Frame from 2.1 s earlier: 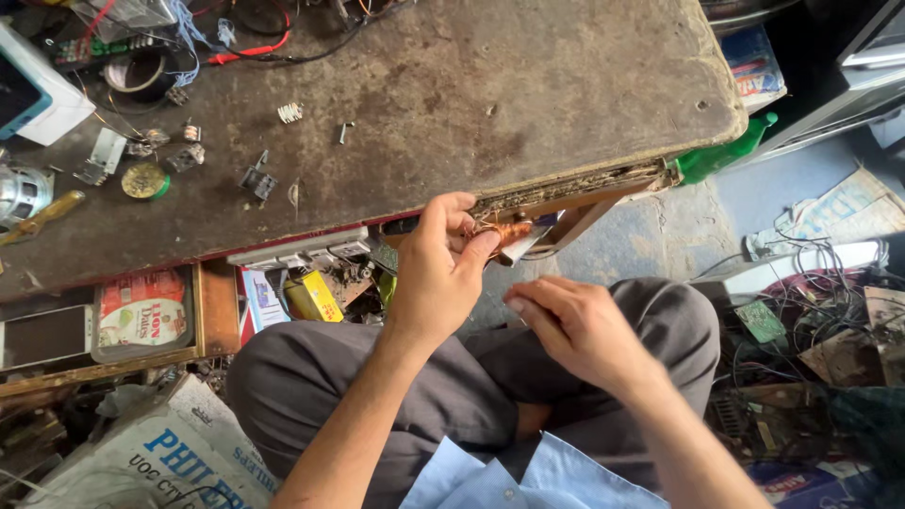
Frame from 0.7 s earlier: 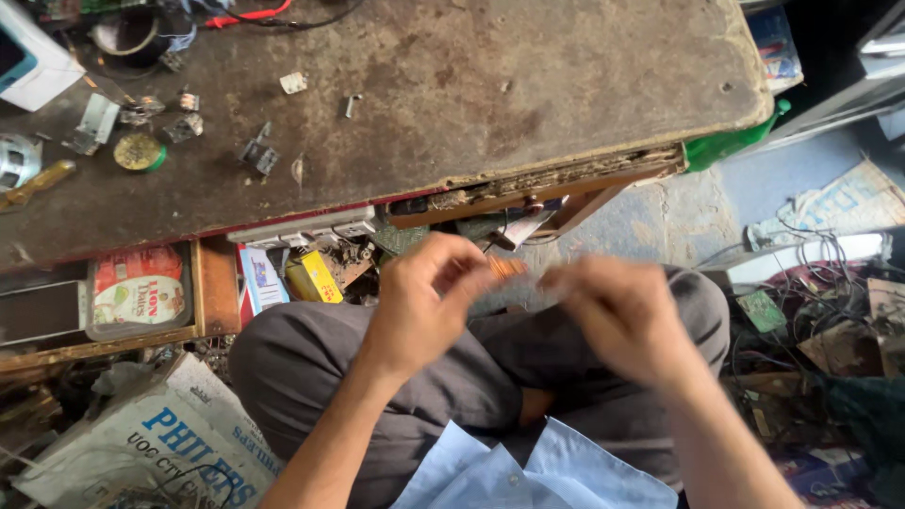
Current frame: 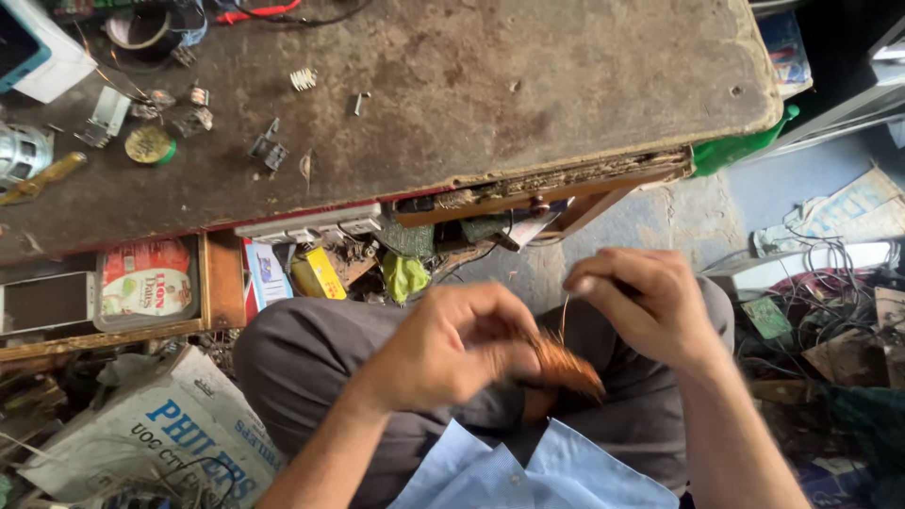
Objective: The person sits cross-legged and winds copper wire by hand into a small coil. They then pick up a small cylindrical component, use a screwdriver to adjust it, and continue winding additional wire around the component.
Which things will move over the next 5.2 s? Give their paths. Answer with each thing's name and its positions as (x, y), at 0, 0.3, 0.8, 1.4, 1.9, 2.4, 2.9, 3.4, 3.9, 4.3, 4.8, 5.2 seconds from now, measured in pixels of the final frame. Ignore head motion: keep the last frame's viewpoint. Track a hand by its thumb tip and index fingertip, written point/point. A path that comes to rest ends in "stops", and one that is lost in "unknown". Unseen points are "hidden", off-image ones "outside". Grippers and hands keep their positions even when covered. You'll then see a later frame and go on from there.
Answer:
copper wire bundle: (566, 366) (553, 352) (487, 244) (493, 246) (579, 327) (501, 257) (548, 336) (485, 230) (548, 331) (539, 303) (485, 239) (534, 268)
left hand: (533, 340)/(529, 324) (530, 324)/(527, 305) (475, 269)/(465, 253) (477, 265)/(471, 250) (530, 300)/(527, 276) (504, 277)/(494, 259) (501, 313)/(496, 297) (478, 257)/(469, 240) (497, 310)/(493, 288) (499, 298)/(493, 279) (472, 247)/(463, 231) (499, 266)/(495, 256)
right hand: (559, 298)/(551, 298) (559, 309)/(551, 308) (522, 320)/(509, 308) (530, 326)/(519, 314) (552, 294)/(548, 281) (535, 287)/(526, 283) (536, 278)/(532, 286) (528, 305)/(509, 293) (529, 281)/(518, 285) (546, 258)/(536, 254) (527, 304)/(516, 294) (549, 282)/(524, 291)

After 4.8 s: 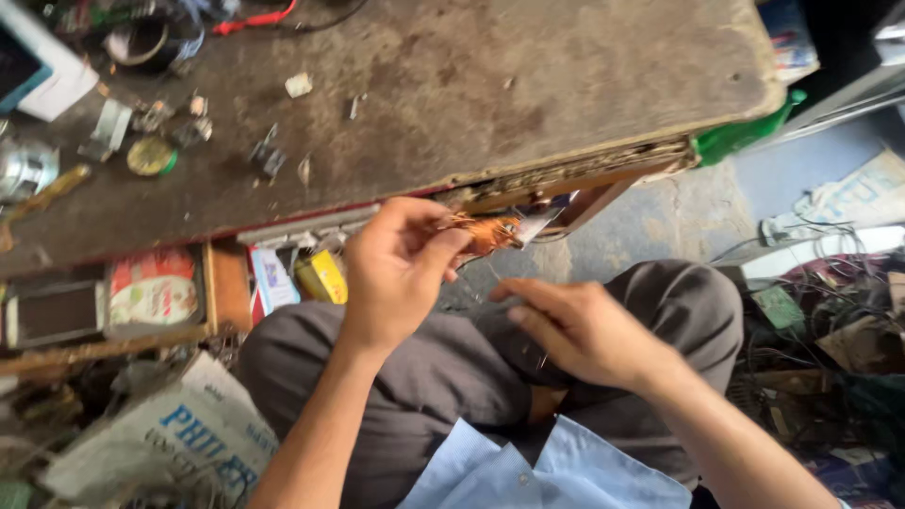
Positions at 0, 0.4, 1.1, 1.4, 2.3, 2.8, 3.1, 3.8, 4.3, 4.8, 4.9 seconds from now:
copper wire bundle: (485, 233) (535, 261) (533, 313) (489, 256) (523, 389) (546, 460) (577, 421) (498, 279) (494, 265) (544, 353) (524, 313)
left hand: (473, 242)/(463, 226) (500, 260)/(496, 249) (507, 291)/(493, 271) (474, 265)/(463, 249) (492, 355)/(497, 338) (523, 420)/(534, 405) (531, 383)/(551, 368) (457, 274)/(483, 255) (466, 257)/(471, 233) (505, 334)/(519, 301) (479, 305)/(498, 276)
right hand: (530, 297)/(518, 288) (551, 274)/(526, 284) (539, 259)/(531, 255) (548, 280)/(535, 275) (540, 354)/(536, 340) (580, 434)/(580, 421) (617, 389)/(603, 366) (620, 268)/(658, 263) (544, 318)/(533, 295) (543, 238)/(536, 232) (532, 267)/(530, 264)

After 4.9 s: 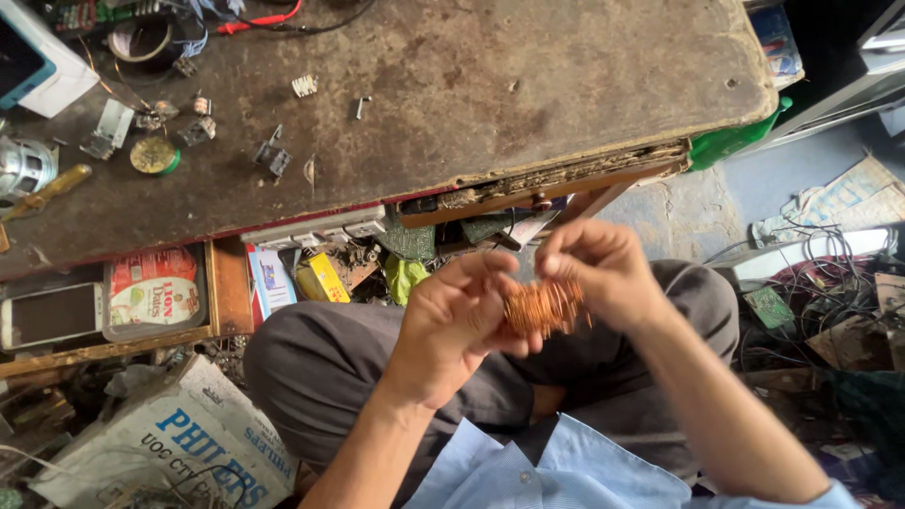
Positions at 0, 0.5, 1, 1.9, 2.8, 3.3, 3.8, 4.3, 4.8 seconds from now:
copper wire bundle: (542, 305) (481, 229) (547, 332) (538, 241) (523, 248) (504, 216) (492, 229) (499, 229) (483, 233)
left hand: (498, 295)/(517, 267) (466, 243)/(448, 217) (502, 317)/(511, 289) (513, 299)/(485, 245) (520, 253)/(520, 226) (467, 211)/(505, 197) (481, 227)/(487, 217) (503, 238)/(489, 212) (482, 231)/(479, 224)
right hand: (548, 261)/(545, 258) (531, 312)/(525, 300) (539, 295)/(533, 288) (605, 212)/(528, 204) (671, 237)/(551, 213) (629, 248)/(547, 230) (523, 286)/(532, 269) (508, 274)/(511, 270) (525, 271)/(508, 269)

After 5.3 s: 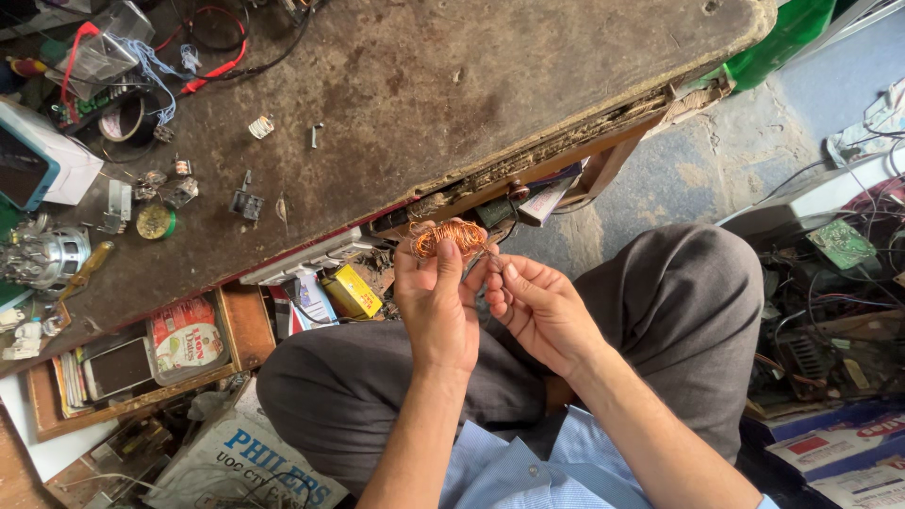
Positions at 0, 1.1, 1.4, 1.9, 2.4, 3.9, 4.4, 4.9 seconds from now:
copper wire bundle: (450, 238) (481, 253) (495, 261) (500, 263) (503, 262) (527, 266) (508, 29) outside
left hand: (446, 243)/(441, 229) (470, 265)/(471, 239) (483, 280)/(489, 268) (480, 277)/(481, 258) (443, 288)/(442, 253) (493, 294)/(495, 273) (454, 353)/(434, 322) (297, 341)/(277, 320)
right hand: (513, 266)/(490, 264) (529, 262)/(501, 247) (531, 256)/(509, 228) (525, 256)/(491, 236) (517, 279)/(522, 213) (512, 275)/(537, 261) (485, 42)/(516, 23) outside/(624, 4)

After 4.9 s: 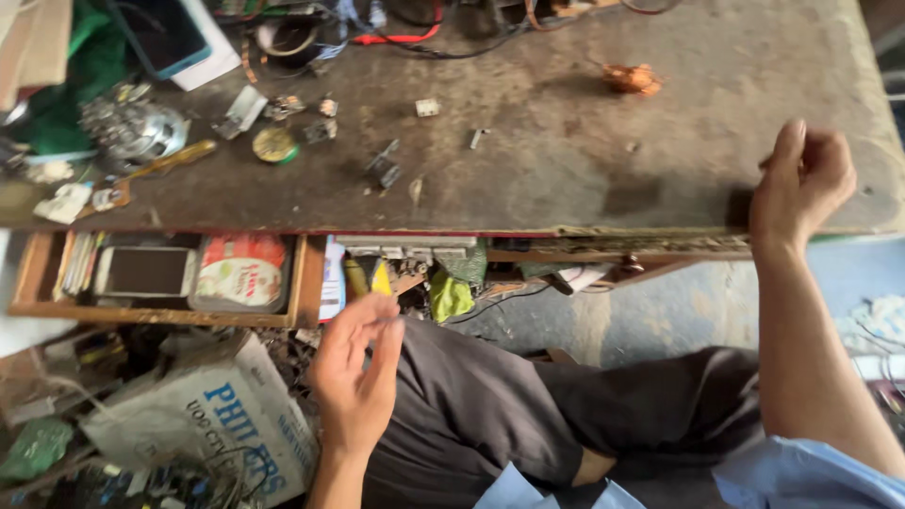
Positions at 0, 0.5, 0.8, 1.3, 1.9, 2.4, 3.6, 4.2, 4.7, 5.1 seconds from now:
small cylindrical coil component with copper leads: (322, 130) (322, 130) (322, 130) hidden hidden (443, 128) (506, 159) (530, 143) stops
dark square frame housing: hidden hidden hidden hidden hidden (452, 133) (511, 164) (526, 147) (522, 148) (500, 128)
left hand: (394, 328)/(381, 299) (448, 165)/(367, 95) (493, 113)/(421, 45) (334, 31)/(308, 19) (283, 47)/(254, 84) (449, 149)/(431, 105) (499, 178)/(501, 167) (525, 156)/(524, 139) (525, 140)/(528, 150) (486, 108)/(507, 144)
right hand: (793, 133)/(786, 150) (766, 137)/(762, 155) (763, 140)/(763, 156) (763, 134)/(763, 150) (760, 138)/(762, 155) (755, 143)/(752, 153) (562, 230)/(590, 186) (547, 157)/(543, 128) (535, 162)/(541, 131) (536, 165)/(544, 121)

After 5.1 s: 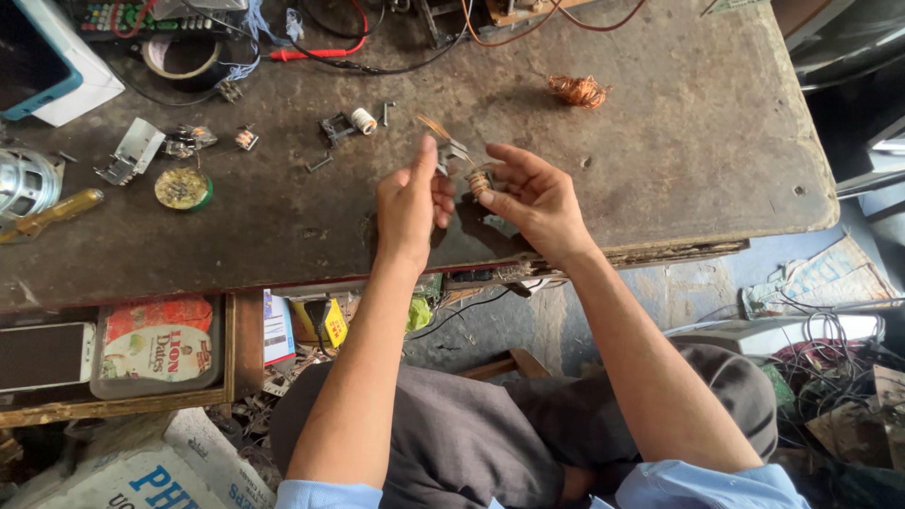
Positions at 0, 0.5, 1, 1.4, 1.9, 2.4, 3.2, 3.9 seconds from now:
small cylindrical coil component with copper leads: (481, 184) (521, 159) (506, 158) (493, 169) (477, 167) stops
dark square frame housing: (444, 164) (411, 168) (376, 173) (380, 184) stops
left hand: (426, 142)/(452, 176) (302, 137)/(332, 149) (398, 170)/(374, 159) (486, 185)/(472, 144) (477, 176)/(476, 152) (470, 177)/(475, 157) (475, 167)/(469, 155) (469, 158)/(468, 147)
right hand: (486, 197)/(488, 150) (521, 167)/(527, 135) (505, 184)/(513, 135) (500, 185)/(498, 147) (498, 185)/(492, 145) (497, 175)/(489, 161) (488, 176)/(490, 166) (483, 188)/(488, 162)

